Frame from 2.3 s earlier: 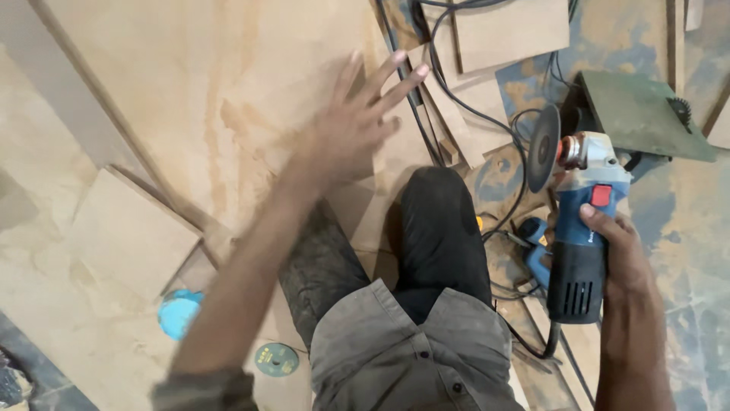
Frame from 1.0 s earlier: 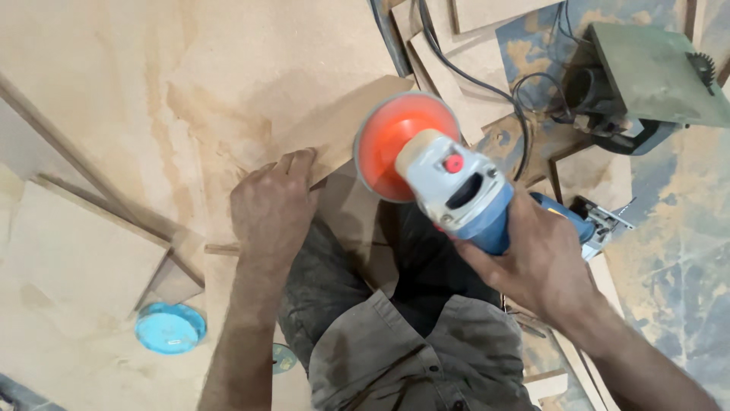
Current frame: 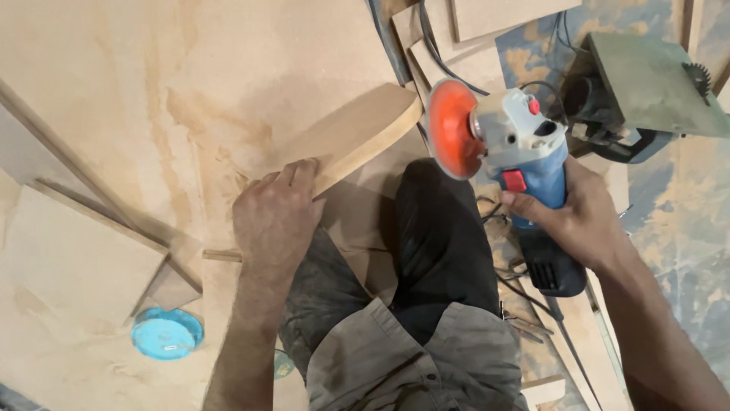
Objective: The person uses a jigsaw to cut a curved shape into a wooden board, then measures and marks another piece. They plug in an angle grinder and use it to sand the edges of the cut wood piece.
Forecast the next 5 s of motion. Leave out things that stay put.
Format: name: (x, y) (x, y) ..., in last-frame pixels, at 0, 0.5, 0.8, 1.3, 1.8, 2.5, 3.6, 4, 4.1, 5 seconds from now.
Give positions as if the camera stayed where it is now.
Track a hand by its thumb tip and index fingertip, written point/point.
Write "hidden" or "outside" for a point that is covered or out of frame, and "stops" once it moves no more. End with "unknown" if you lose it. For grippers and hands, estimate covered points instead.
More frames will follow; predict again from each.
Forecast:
blue angle grinder with orange sanding disc: (527, 171) (444, 203) (507, 164) (472, 177) (533, 150) (556, 194) (529, 240) (626, 270) (627, 266) (586, 230)
wooden board with rounded corner: (333, 143) (312, 149) (325, 144) (316, 142) (334, 134) (324, 152) (314, 158) (270, 100) (306, 107) (305, 90)
left hand: (321, 195)/(310, 169) (321, 186)/(312, 155) (323, 189)/(318, 154) (320, 180)/(316, 146) (330, 176)/(322, 137) (316, 189)/(328, 150) (310, 192)/(290, 166) (206, 75)/(168, 62) (237, 57)/(210, 38) (328, 132)/(243, 121)
right hand: (502, 204)/(520, 172) (447, 254)/(482, 193) (481, 205)/(494, 167) (451, 245)/(475, 180) (501, 181)/(495, 164) (516, 227)/(524, 197) (518, 254)/(524, 225) (608, 254)/(611, 234) (608, 255)/(609, 235) (580, 232)/(579, 223)

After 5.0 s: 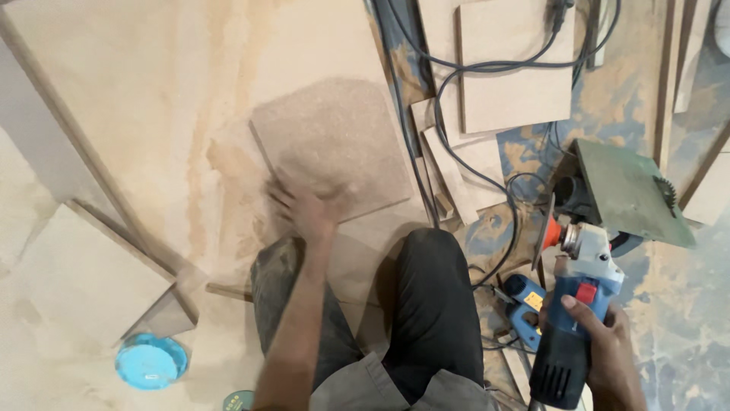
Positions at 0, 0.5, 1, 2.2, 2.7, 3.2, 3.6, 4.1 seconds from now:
blue angle grinder with orange sanding disc: (579, 297) (559, 241) (551, 155) (525, 108) stops
wooden board with rounded corner: (333, 148) (311, 121) (312, 112) (315, 115) (328, 132) (315, 142) (311, 159) (334, 130)
left hand: (347, 186)/(273, 166) (307, 184)/(249, 118) (306, 171)/(254, 98) (307, 163)/(255, 99) (294, 135)/(255, 118) (318, 216)/(287, 189) (335, 210)/(287, 185) (397, 167)/(380, 116)
right hand: (569, 302)/(566, 295) (553, 268)/(538, 252) (522, 172)/(528, 163) (446, 142)/(471, 124) (377, 128)/(416, 99) (382, 179)/(376, 166) (420, 188)/(440, 169) (403, 197)/(419, 183)

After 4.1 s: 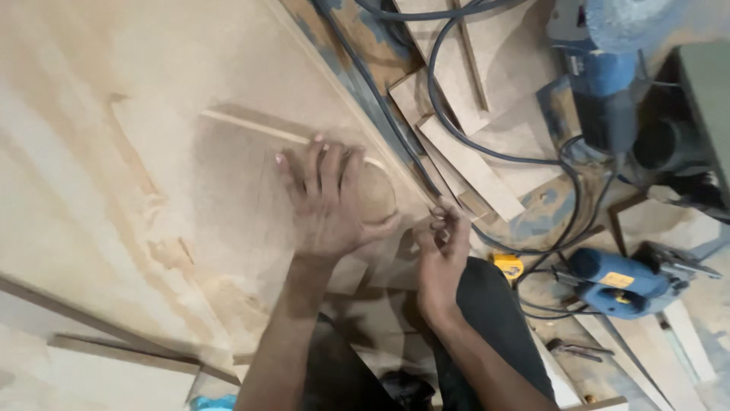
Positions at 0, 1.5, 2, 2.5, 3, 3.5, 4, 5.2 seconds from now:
wooden board with rounded corner: (294, 194) (294, 228) (287, 235) (289, 224) (293, 213) (293, 211) (304, 244) (306, 263)
left hand: (403, 213)/(357, 144) (217, 249)/(187, 248) (202, 275)/(198, 264) (210, 273)/(204, 263) (209, 268)/(205, 257) (205, 259)/(198, 246) (209, 261)/(198, 255) (209, 246)/(194, 242)
right hand: (421, 232)/(440, 204) (376, 216)/(396, 174) (366, 210)/(384, 167) (359, 202)/(382, 157) (367, 198)/(390, 155) (374, 197)/(393, 157) (372, 210)/(396, 178) (347, 245)/(367, 211)

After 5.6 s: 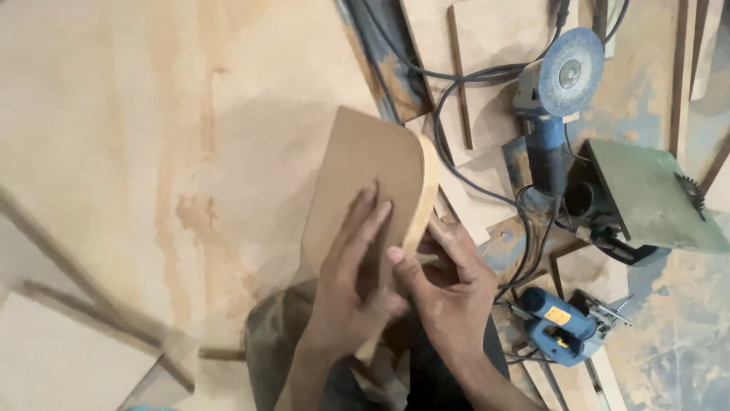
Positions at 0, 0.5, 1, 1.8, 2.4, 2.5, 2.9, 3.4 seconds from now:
blue angle grinder with orange sanding disc: (545, 118) (545, 118) (567, 188) (637, 364) (430, 355) (415, 356) (424, 353) (552, 346)
wooden board with rounded corner: (371, 211) (330, 224) (347, 249) (375, 266) (389, 258) (395, 250) (381, 257) (366, 281)
left hand: (394, 267)/(367, 199) (343, 280)/(323, 228) (357, 310)/(367, 259) (342, 283)/(331, 271) (350, 284)/(339, 272) (348, 281)/(343, 268) (335, 289)/(330, 277) (330, 312)/(317, 298)
right hand: (402, 248)/(414, 212) (556, 154)/(589, 128) (548, 227)/(549, 199) outside/(640, 343) (422, 399)/(451, 349) (412, 399)/(433, 350) (429, 394)/(451, 333) (511, 376)/(575, 323)

